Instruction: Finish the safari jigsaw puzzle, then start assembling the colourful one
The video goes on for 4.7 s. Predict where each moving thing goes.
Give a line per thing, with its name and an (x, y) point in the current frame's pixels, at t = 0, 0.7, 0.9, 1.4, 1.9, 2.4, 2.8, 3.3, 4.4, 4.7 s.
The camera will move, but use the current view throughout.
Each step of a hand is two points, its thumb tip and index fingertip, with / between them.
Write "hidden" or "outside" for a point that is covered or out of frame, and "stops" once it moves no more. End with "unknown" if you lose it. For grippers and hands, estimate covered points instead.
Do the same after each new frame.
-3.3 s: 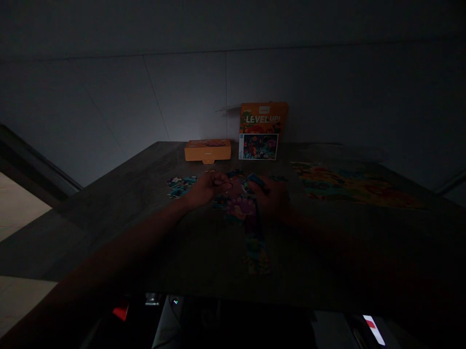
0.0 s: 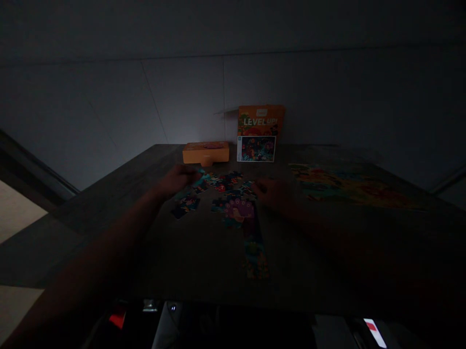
light turquoise jigsaw piece: hidden (233, 196) (232, 197) (231, 190) (234, 222) (235, 231) (232, 233) (233, 230) (217, 218) (217, 218)
right hand: (252, 185)/(256, 189) (236, 208)/(234, 188) (237, 208)/(235, 187) (240, 202)/(240, 199) (239, 215)/(250, 219) (233, 218)/(242, 221) (237, 219)/(238, 222) (240, 207)/(241, 211) (240, 208)/(240, 212) (236, 222)/(228, 213)

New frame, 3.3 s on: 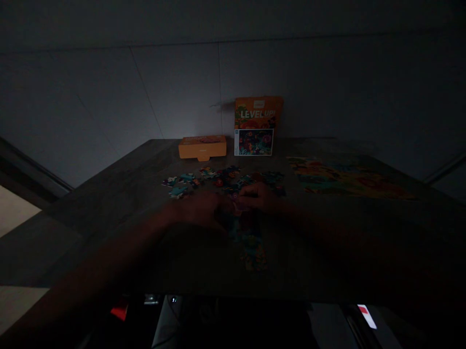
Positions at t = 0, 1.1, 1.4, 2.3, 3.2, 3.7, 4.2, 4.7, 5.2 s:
light turquoise jigsaw piece: (231, 224) (215, 213) stops
left hand: (226, 235)/(234, 216) (204, 215)/(209, 192) (201, 203)/(204, 199) (203, 210)/(204, 208) (206, 211)/(206, 209) (206, 210)/(207, 208) (207, 212)/(208, 209) (209, 212)/(215, 207) (188, 186)/(192, 184)
right hand: (237, 201)/(239, 206) (238, 202)/(238, 206) (234, 216)/(225, 207) (233, 224)/(222, 210) (234, 223)/(223, 210) (234, 223)/(224, 211) (234, 223)/(226, 213) (233, 224)/(224, 198) (233, 219)/(224, 206)

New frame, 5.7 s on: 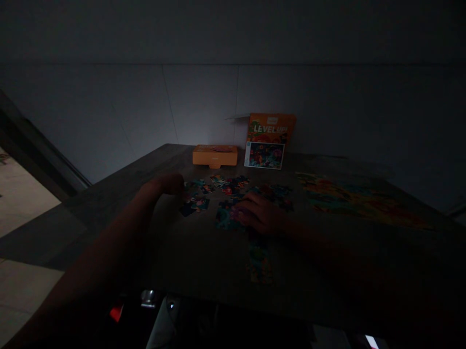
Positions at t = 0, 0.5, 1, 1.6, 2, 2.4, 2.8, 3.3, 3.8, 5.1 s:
dark teal patterned jigsaw piece: hidden hidden (182, 186) (204, 201) (217, 213) (209, 200) hidden hidden hidden hidden
orange and green jigsaw piece: hidden hidden hidden hidden hidden hidden (214, 179) (214, 180) (214, 181) (237, 209)
left hand: (188, 198)/(181, 192) (181, 189)/(179, 183) (184, 187)/(182, 185) (202, 210)/(200, 203) (220, 207)/(225, 208) (212, 193)/(216, 196) (216, 190)/(210, 184) (217, 189)/(214, 185) (215, 189)/(217, 177) (238, 203)/(238, 200)

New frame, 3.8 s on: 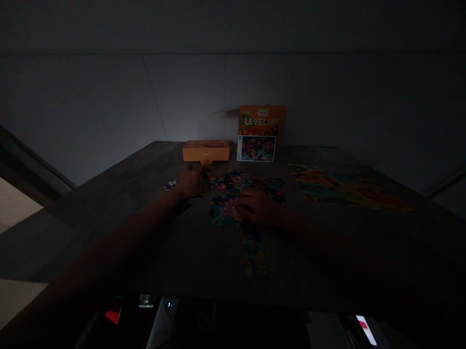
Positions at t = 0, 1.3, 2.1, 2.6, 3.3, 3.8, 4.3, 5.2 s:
orange and green jigsaw piece: (206, 177) (231, 204) (230, 210) (230, 210) (233, 199) (192, 162) hidden hidden
left hand: (208, 186)/(209, 173) (230, 198)/(231, 196) (228, 201)/(230, 201) (228, 202)/(228, 203) (212, 185)/(211, 185) (187, 159)/(188, 160) unknown
right hand: (237, 209)/(234, 208) (232, 217)/(233, 198) (233, 219)/(234, 204) (233, 221)/(234, 206) (233, 212)/(235, 194) (235, 203)/(235, 189) (238, 201)/(235, 189) (253, 188)/(253, 180)

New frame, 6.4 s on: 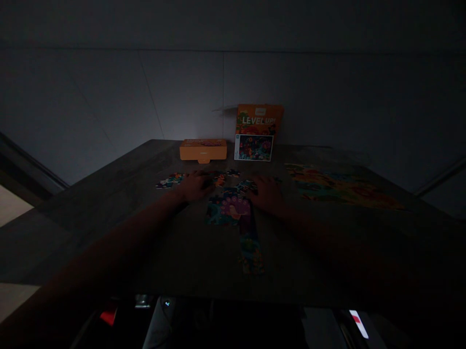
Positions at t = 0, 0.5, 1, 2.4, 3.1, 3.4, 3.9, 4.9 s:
dark blue jigsaw piece: hidden hidden hidden hidden (269, 181) (269, 180) (274, 168) (272, 175)
left hand: (214, 187)/(215, 179) (218, 190)/(224, 182) (229, 191)/(232, 174) (229, 189)/(224, 196) (199, 175)/(194, 169) (231, 204)/(241, 193) (239, 211)/(250, 197) (210, 175)/(211, 170)
right hand: (247, 191)/(250, 181) (247, 191)/(246, 181) (242, 189)/(240, 176) (241, 193)/(241, 190) (262, 187)/(264, 179) (264, 186)/(265, 175) (267, 170)/(269, 166) (266, 179)/(269, 179)

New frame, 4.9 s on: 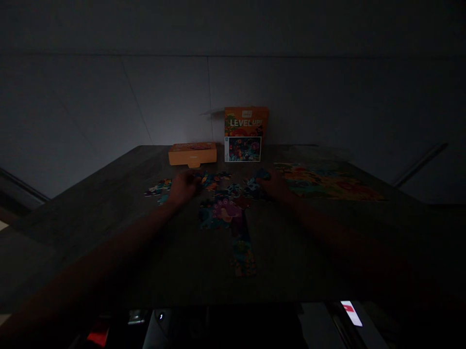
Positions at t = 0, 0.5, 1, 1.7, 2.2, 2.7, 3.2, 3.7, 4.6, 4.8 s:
blue jigsaw piece with orange stripe: hidden hidden hidden (186, 183) (203, 192) (225, 192) (226, 189) (223, 190) hidden hidden
left hand: (200, 179)/(202, 175) (199, 184)/(205, 180) (180, 179)/(183, 174) (188, 179)/(184, 179) (209, 186)/(203, 185) (221, 191)/(218, 187) (223, 196)/(219, 181) (219, 193)/(216, 183) (210, 193)/(210, 192) (211, 198)/(214, 199)
right hand: (257, 180)/(260, 179) (233, 206)/(226, 196) (252, 194)/(243, 196) (233, 214)/(228, 206) (233, 210)/(232, 203) (224, 205)/(224, 180) (232, 194)/(228, 182) (225, 201)/(225, 182) (228, 208)/(227, 201) (237, 195)/(235, 191)

